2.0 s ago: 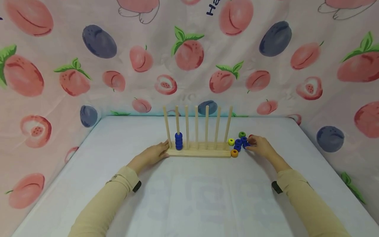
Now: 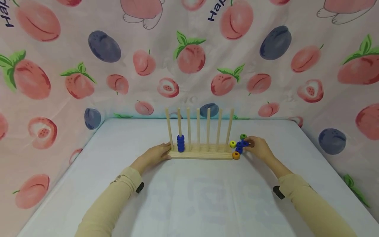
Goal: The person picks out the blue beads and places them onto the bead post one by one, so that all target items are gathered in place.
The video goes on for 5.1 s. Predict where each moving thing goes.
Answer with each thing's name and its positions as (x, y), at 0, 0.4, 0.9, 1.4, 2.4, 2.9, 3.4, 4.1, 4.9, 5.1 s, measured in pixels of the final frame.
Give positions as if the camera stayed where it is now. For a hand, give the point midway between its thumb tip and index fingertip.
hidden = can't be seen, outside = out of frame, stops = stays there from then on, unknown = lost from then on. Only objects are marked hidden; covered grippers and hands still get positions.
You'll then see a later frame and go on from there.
blue bead: (245, 144) (239, 146) (231, 146) (226, 147) (203, 143) (194, 137) (185, 131) (178, 124) (178, 108) (179, 107)
right hand: (245, 144) (238, 147) (230, 147) (225, 148) (202, 143) (193, 138) (184, 131) (178, 124) (178, 109) (178, 107)

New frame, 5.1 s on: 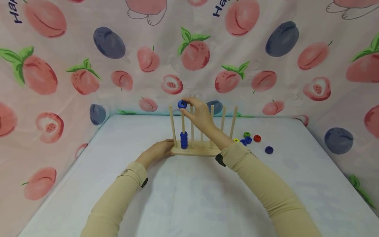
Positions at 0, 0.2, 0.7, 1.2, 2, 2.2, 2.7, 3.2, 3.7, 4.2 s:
blue bead: (182, 105) (182, 104) (182, 103) (182, 118) (183, 131) stops
right hand: (182, 105) (182, 104) (182, 103) (181, 104) (181, 106) (182, 105) (185, 105) (196, 116) (220, 126) (239, 129)

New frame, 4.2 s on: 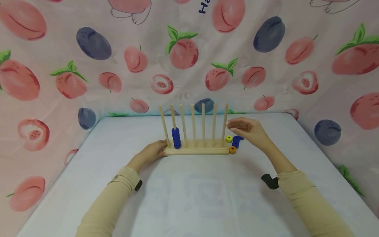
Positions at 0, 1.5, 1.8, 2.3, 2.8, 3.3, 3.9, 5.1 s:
right hand: (230, 126) (241, 130) (241, 132) stops

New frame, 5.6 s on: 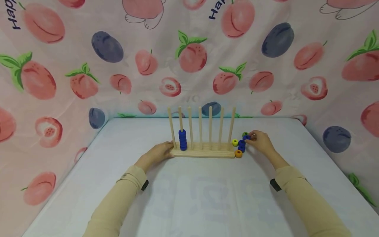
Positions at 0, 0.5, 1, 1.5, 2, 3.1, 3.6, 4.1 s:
blue bead: (247, 138) (246, 139) (245, 141) (241, 143) (234, 146) (205, 143) (195, 142) (188, 136)
right hand: (248, 138) (247, 140) (246, 142) (241, 144) (235, 147) (206, 143) (195, 143) (188, 136)

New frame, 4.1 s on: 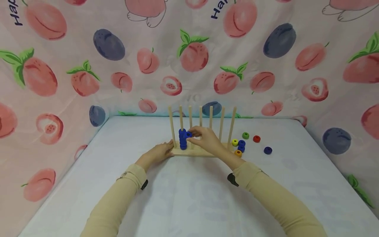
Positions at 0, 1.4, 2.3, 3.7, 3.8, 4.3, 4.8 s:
blue bead: (188, 135) (181, 103) (180, 102) (182, 127) stops
right hand: (188, 136) (181, 103) (180, 102) (180, 105) (180, 105) (188, 107) (210, 120)

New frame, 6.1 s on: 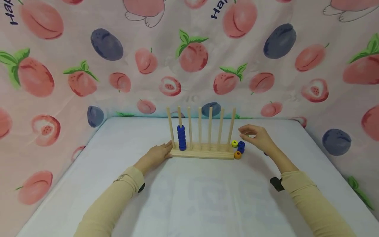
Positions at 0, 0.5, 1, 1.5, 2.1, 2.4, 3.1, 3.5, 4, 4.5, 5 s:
blue bead: (242, 144) (242, 144) (242, 144) (242, 144) (242, 144) (242, 145) (240, 142) (238, 142) (238, 144) (234, 147) (223, 147)
right hand: (240, 133) (245, 137) (242, 139) (241, 141) (242, 143) (243, 144) (242, 143) (240, 143) (239, 144) (235, 148) (225, 148)

